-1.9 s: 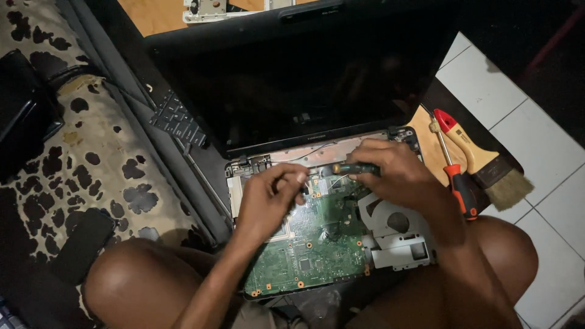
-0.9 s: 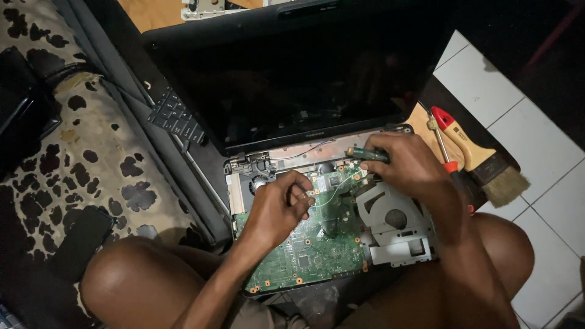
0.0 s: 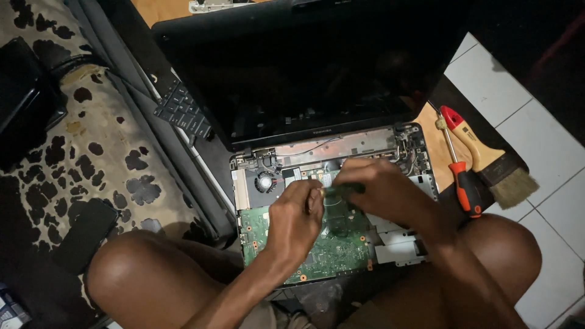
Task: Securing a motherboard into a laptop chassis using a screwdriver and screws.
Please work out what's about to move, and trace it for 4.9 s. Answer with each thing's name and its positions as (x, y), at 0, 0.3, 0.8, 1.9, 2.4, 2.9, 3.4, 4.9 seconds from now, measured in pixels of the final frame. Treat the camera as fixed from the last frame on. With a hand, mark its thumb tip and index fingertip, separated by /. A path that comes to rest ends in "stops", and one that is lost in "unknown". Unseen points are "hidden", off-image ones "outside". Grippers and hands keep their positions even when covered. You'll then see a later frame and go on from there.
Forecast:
green-handled screwdriver: (344, 190) (373, 149) (370, 152) (365, 165) (363, 166) (363, 166) (363, 167) (375, 162)
right hand: (344, 191)/(335, 187) (357, 158)/(354, 160) (356, 157)/(356, 161) (347, 165)/(343, 168) (345, 166)/(340, 169) (344, 165)/(341, 170) (343, 166)/(340, 170) (358, 160)/(355, 166)

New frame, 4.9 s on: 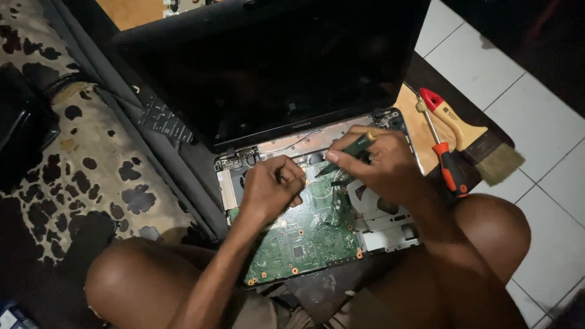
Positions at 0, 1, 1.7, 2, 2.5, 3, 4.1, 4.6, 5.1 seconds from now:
green-handled screwdriver: (349, 153) (338, 155) (328, 169) (324, 170) (343, 160) (332, 183) (328, 165) (332, 163) (316, 199)
thin black antenna wire: (289, 146) (311, 157) (279, 165) (275, 167) (284, 166) (283, 177) (285, 177) (285, 162) (276, 181)
left hand: (297, 185)/(302, 182) (313, 170)/(312, 172) (243, 171)/(254, 163) (239, 163)/(245, 155) (234, 170)/(246, 152) (237, 170)/(242, 157) (257, 166)/(245, 162) (253, 161)/(251, 163) (255, 165)/(247, 161)
right hand: (332, 152)/(330, 158) (325, 171)/(324, 164) (316, 182)/(317, 173) (310, 180)/(316, 176) (326, 180)/(328, 176) (320, 207)/(318, 211) (318, 181)/(321, 180) (319, 176)/(322, 177) (318, 214)/(312, 204)

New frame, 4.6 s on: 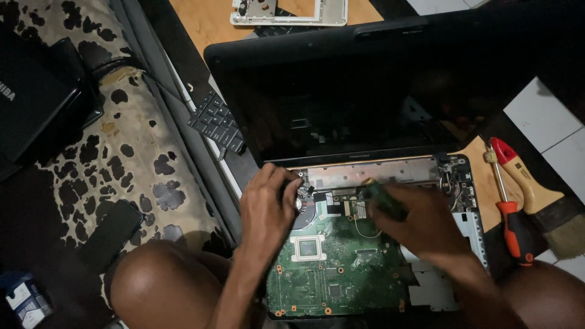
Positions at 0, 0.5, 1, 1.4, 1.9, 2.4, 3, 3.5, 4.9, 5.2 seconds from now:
green-handled screwdriver: (384, 199) (358, 233) (359, 231) (361, 231) (356, 232) (353, 233) (354, 236) (350, 245) (344, 255) (349, 234)
thin black antenna wire: (334, 189) (319, 206) (320, 205) (321, 205) (319, 207) (317, 208) (314, 208) (319, 215) (323, 218) (320, 206)
left hand: (299, 182)/(296, 184) (300, 186)/(292, 180) (298, 187)/(294, 177) (293, 188)/(291, 175) (294, 182)/(290, 176) (289, 184)/(289, 175) (283, 186)/(288, 181) (284, 183)/(287, 182) (293, 182)/(290, 183) (283, 185)/(286, 175)
right hand: (369, 211)/(370, 211) (358, 249)/(352, 237) (352, 244)/(354, 236) (354, 246)/(356, 236) (352, 245)/(350, 237) (352, 246)/(353, 243) (354, 248)/(349, 243) (351, 252)/(345, 240) (357, 274)/(361, 250) (361, 241)/(350, 231)

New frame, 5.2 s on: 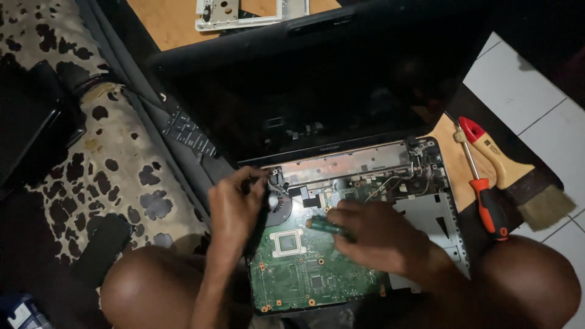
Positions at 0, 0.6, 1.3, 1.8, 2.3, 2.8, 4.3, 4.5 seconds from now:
green-handled screwdriver: (329, 228) (329, 233) (340, 197) (337, 191) (341, 178) (342, 177) (329, 189) (331, 189)
thin black antenna wire: (298, 203) (297, 205) (300, 188) (312, 183) (319, 180) (319, 180) hidden hidden
left hand: (260, 185)/(262, 175) (263, 185)/(265, 181) (271, 183)/(277, 176) (299, 191)/(309, 187) (300, 189)/(315, 188) (302, 189)/(314, 184) (310, 185)/(316, 183) (311, 184)/(316, 185)
right hand: (341, 234)/(330, 225) (339, 240)/(336, 234) (340, 211)/(338, 202) (330, 201)/(342, 208) (333, 184)/(339, 184) (332, 179)/(336, 184) (321, 201)/(331, 207) (325, 203)/(334, 202)

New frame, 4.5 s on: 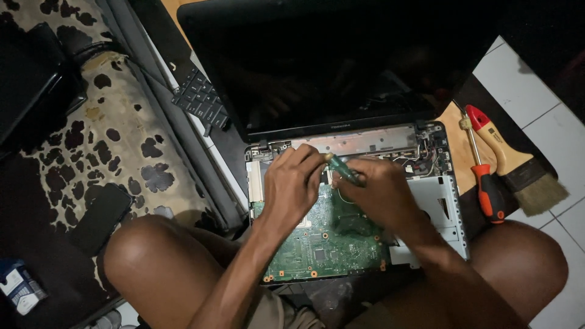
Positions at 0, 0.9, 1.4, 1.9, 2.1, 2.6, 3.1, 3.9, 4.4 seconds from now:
green-handled screwdriver: (343, 169) (349, 164) (350, 156) (345, 157) (346, 157) (346, 157) (346, 155) (414, 130) (392, 147)
left hand: (322, 163)/(327, 164) (333, 179)/(330, 177) (332, 178)/(330, 179) (329, 174)/(326, 176) (327, 174)/(325, 176) (323, 180)/(327, 175) (323, 179)/(329, 177) (329, 176)/(328, 180) (332, 176)/(329, 177)
right hand: (336, 182)/(345, 182) (340, 175)/(346, 171) (340, 167)/(348, 168) (335, 171)/(342, 170) (337, 170)/(342, 169) (339, 169)/(342, 169) (338, 171)/(342, 171) (386, 140)/(389, 141) (358, 148)/(355, 149)

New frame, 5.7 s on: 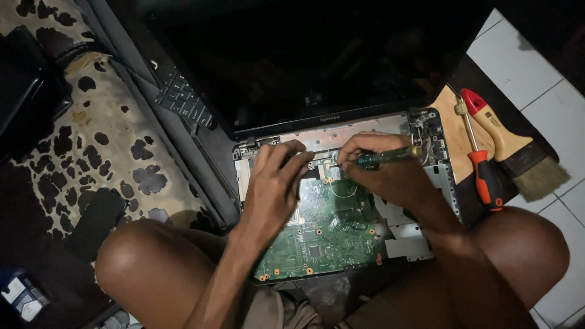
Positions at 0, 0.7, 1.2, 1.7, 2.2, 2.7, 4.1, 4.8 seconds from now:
green-handled screwdriver: (382, 158) (374, 157) (357, 169) (388, 155) (382, 153) (377, 154) (379, 154) (374, 153)
left hand: (305, 166)/(314, 161) (310, 176)/(309, 174) (318, 176)/(318, 172) (316, 175)/(315, 179) (314, 177)/(312, 182) stops
right hand: (348, 164)/(342, 167) (340, 154)/(334, 156) (324, 165)/(326, 169) (350, 157)/(338, 151) (342, 166)/(337, 166) stops

